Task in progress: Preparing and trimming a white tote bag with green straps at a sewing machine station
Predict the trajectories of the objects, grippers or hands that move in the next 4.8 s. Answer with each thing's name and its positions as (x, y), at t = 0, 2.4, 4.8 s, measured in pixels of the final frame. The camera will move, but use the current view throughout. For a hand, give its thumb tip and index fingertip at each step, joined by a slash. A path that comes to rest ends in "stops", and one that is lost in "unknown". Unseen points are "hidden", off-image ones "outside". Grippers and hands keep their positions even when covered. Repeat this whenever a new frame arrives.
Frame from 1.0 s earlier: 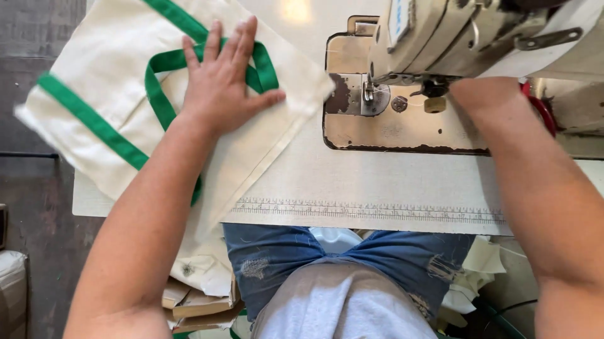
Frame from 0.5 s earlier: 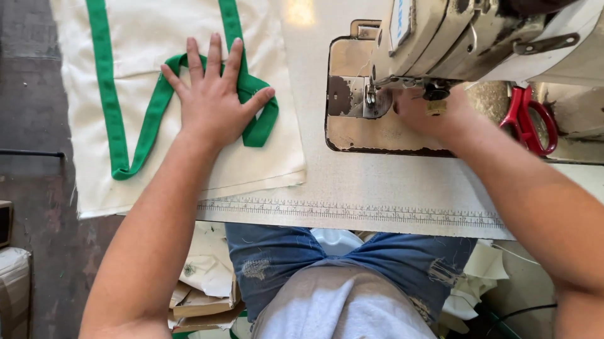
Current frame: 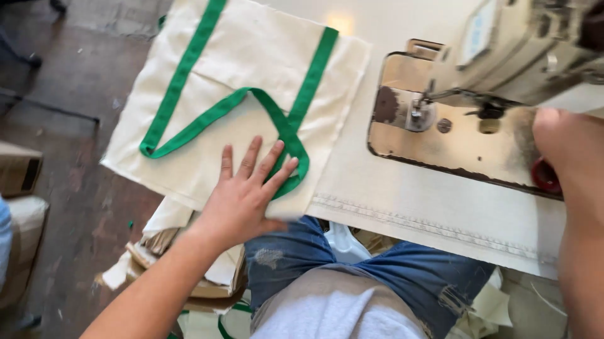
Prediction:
white tote bag with green straps: (241, 104) (231, 337) (231, 337)
cream fabric strip: hidden (146, 219) (170, 211)
left hand: (286, 231)/(296, 160) (84, 309)/(85, 281) (172, 220)/(178, 224)

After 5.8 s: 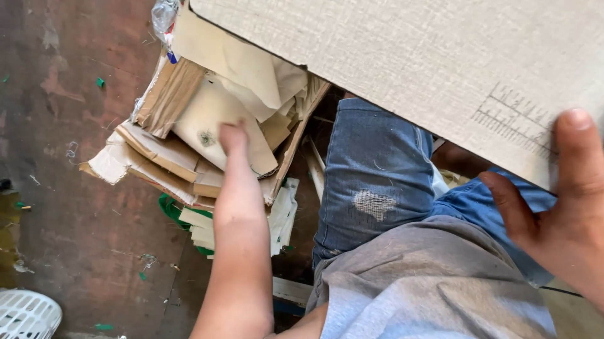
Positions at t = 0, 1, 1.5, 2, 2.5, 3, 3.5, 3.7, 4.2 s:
white square fabric panel: hidden (206, 137) (323, 295) hidden outside outside outside outside outside
left hand: (234, 118)/(228, 124) (217, 153)/(216, 164) outside unknown

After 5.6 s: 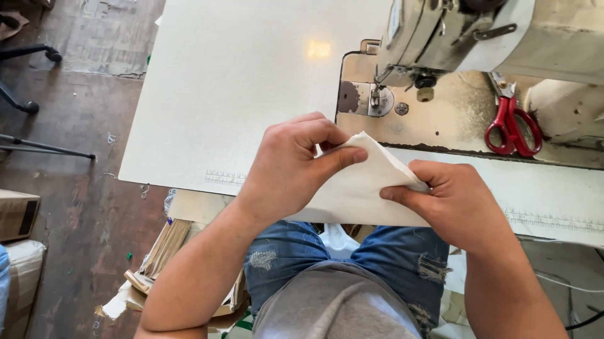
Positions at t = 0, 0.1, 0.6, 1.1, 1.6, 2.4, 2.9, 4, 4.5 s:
white square fabric panel: (363, 186) (366, 187) (354, 190) (357, 194) (350, 187) (347, 184) (347, 182) (344, 179) (345, 192)
red-handled scissors: (508, 105) (508, 105) (508, 105) (508, 105) (508, 105) (510, 116) (503, 221) (458, 229) (517, 143)
left hand: (363, 154)/(350, 155) (361, 151)/(361, 149) (348, 141)/(341, 143) (329, 153)/(320, 147) (345, 142)/(341, 114) (395, 172)/(395, 172) (395, 174)/(396, 174) (386, 168)/(386, 150) (325, 162)/(319, 159)
right hand: (386, 194)/(391, 196) (393, 195)/(390, 192) (417, 200)/(416, 189) (432, 189)/(439, 174) (403, 167)/(406, 161) (508, 152)/(525, 145) (496, 251)/(495, 269) (446, 269)/(484, 260) (489, 175)/(513, 159)

